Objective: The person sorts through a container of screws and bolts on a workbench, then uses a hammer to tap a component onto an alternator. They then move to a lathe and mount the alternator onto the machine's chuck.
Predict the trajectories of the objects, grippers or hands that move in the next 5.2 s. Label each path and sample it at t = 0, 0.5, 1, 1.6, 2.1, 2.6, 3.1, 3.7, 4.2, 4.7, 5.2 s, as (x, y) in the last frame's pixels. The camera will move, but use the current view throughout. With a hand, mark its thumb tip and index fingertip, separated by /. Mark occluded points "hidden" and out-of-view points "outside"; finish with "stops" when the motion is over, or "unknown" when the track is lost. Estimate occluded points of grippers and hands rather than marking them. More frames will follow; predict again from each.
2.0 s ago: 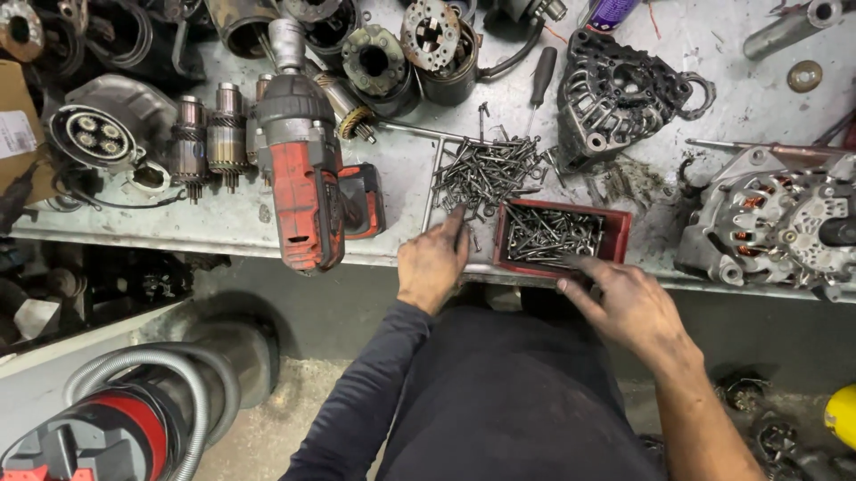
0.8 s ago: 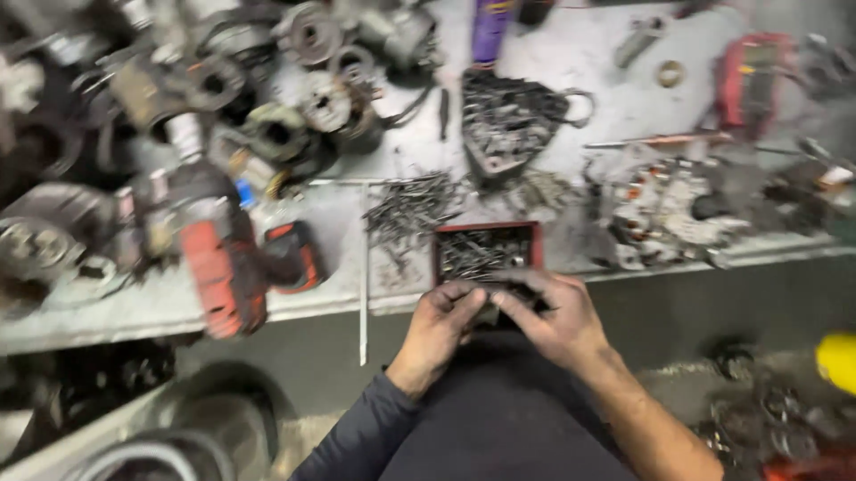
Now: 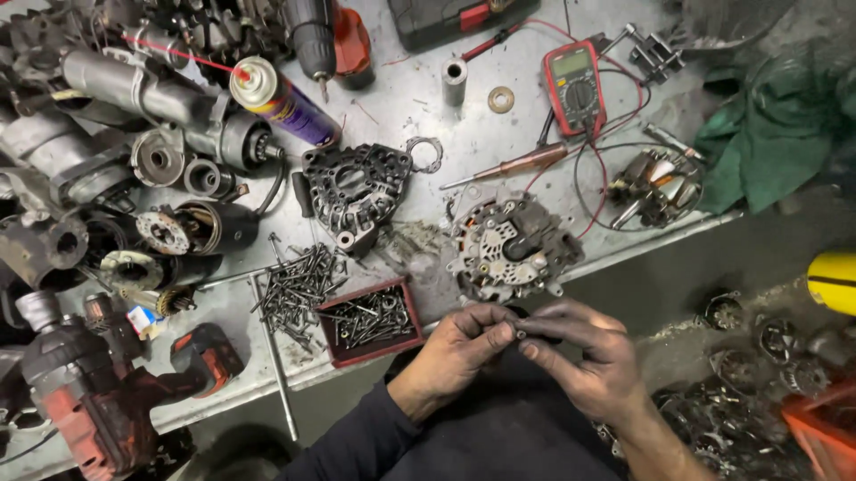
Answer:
alternator with perforated rectifier plate: (511, 247) (511, 247) (511, 247) (523, 236) (516, 232) (521, 236) (514, 234) (506, 230) (504, 226) (497, 226) (501, 221)
small metal screw: (520, 334) (554, 307) (558, 311) hidden hidden hidden hidden hidden hidden hidden hidden
left hand: (508, 329)/(519, 332) (541, 301)/(552, 307) (544, 305)/(557, 306) (532, 244)/(509, 170) (528, 247)/(509, 178) (523, 242)/(502, 180) (519, 244)/(493, 174) (515, 240)/(495, 172) (513, 233)/(493, 174) (501, 210)/(488, 166) (494, 174)/(486, 159)
right hand: (526, 351)/(525, 324) (570, 305)/(552, 296) (569, 321)/(557, 298) (542, 193)/(543, 174) (524, 200)/(527, 178) (506, 206)/(515, 182) (511, 183)/(523, 164) (508, 194)/(517, 178) (501, 192)/(512, 166) (499, 173)/(529, 145) (707, 140)/(719, 137)

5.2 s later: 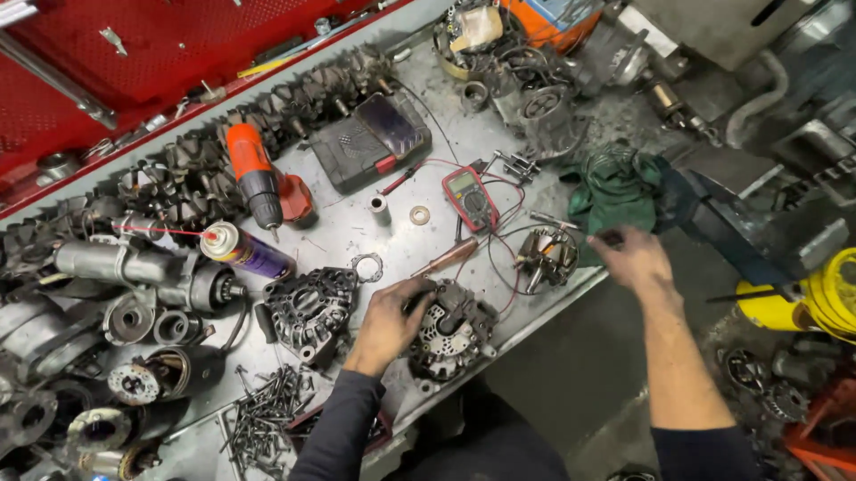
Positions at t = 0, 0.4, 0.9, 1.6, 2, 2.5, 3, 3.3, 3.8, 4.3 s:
alternator with perforated rectifier plate: (448, 334) (451, 338) (448, 337) (450, 344) (445, 340) (442, 345) (418, 360) stops
screwdriver with reddish-brown handle: (448, 258) (453, 268) (482, 230) (459, 267) (434, 268) (440, 261) (459, 249) (441, 256) (462, 256) (473, 260)
left hand: (429, 296)/(422, 285) (444, 306)/(433, 296) (448, 322)/(442, 288) (457, 317)/(451, 291) (457, 316)/(451, 291) (447, 291)/(453, 283) (413, 268)/(418, 241) (478, 273)/(473, 219) (488, 275)/(484, 226) (498, 283)/(490, 231)
right hand: (590, 242)/(601, 238) (469, 265)/(462, 258) (481, 240)/(491, 207) (544, 213)/(510, 239) (514, 212)/(483, 237) (439, 270)/(436, 207) (450, 281)/(464, 254) (453, 293)/(453, 264) (464, 304)/(455, 275) (468, 297)/(470, 260)

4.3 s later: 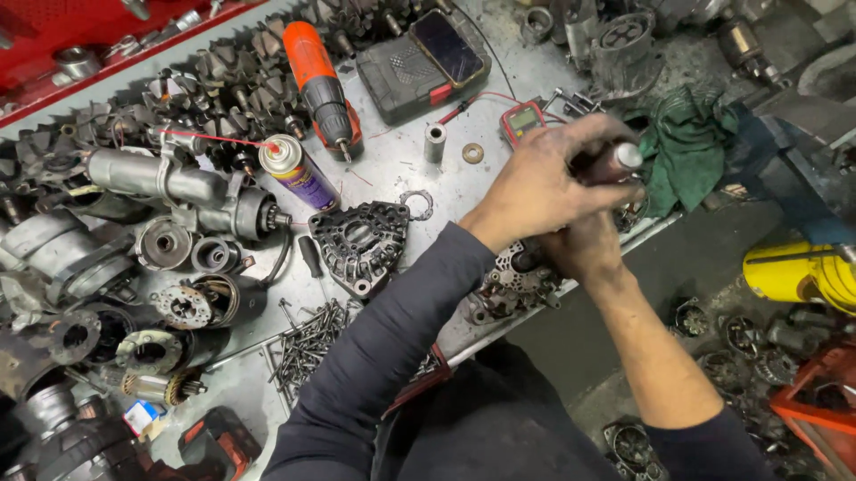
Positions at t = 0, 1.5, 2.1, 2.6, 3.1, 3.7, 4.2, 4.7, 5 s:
alternator with perforated rectifier plate: (512, 274) (512, 274) (512, 274) (512, 274) (512, 274) (512, 274) (517, 252) (523, 266) (512, 269)
screwdriver with reddish-brown handle: (599, 170) (602, 160) (607, 169) (566, 192) (565, 193) (560, 197) (574, 185) (556, 191) (534, 192)
left hand: (633, 195)/(627, 137) (643, 180)/(638, 122) (636, 197)/(622, 134) (578, 222)/(576, 187) (564, 224)/(574, 180) (557, 255)/(543, 182) (541, 274)/(527, 212) (541, 288)/(536, 226) (537, 291)/(539, 230)
right hand: (542, 220)/(551, 180) (577, 208)/(582, 173) (681, 128)/(672, 79) (572, 212)/(570, 170) (580, 221)/(626, 167) (572, 181)/(615, 158) (666, 129)/(626, 165) (644, 155)/(600, 196) (600, 199)/(603, 233)

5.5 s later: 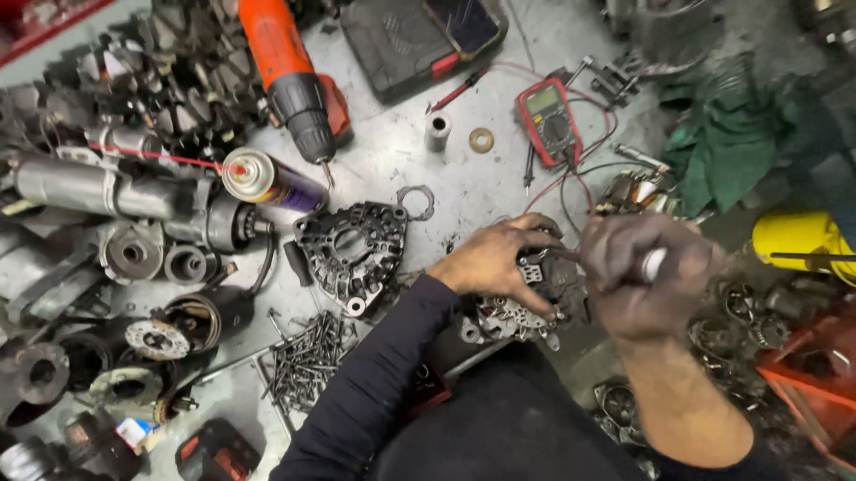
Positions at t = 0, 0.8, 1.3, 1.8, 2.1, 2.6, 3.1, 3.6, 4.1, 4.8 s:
alternator with perforated rectifier plate: (526, 287) (521, 278) (522, 278) (523, 281) (516, 289) (518, 302) (508, 294) (520, 296) stops
screwdriver with reddish-brown handle: (588, 259) (619, 238) (623, 272) (641, 245) (710, 274) (718, 302) (575, 269) (546, 245) stops
left hand: (547, 319)/(559, 246) (552, 333)/(543, 228) (548, 336)/(545, 230) (551, 338)/(544, 232) (547, 346)/(549, 240) (449, 305)/(426, 247) (441, 277)/(431, 255) (512, 370)/(450, 269) (464, 319)/(435, 248) (500, 346)/(471, 253)
right hand: (719, 232)/(637, 263) (773, 197)/(661, 242) (721, 301)/(673, 318) (753, 194)/(670, 246) outside/(773, 287) (765, 317)/(763, 302) (584, 289)/(595, 267) (576, 283)/(591, 267) (578, 296)/(580, 286) (565, 311)/(569, 299)

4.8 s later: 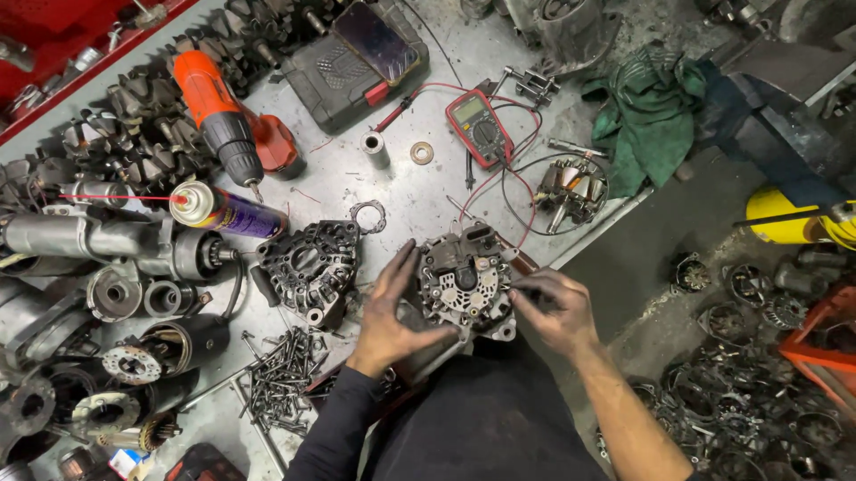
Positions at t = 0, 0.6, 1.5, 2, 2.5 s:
left hand: (451, 333)/(415, 248) (461, 353)/(427, 242) (452, 349)/(433, 237) (430, 327)/(419, 261) (464, 346)/(437, 262)
right hand: (515, 295)/(517, 283) (515, 299)/(522, 283) (511, 313)/(509, 295) (555, 292)/(558, 279) (546, 324)/(548, 310)

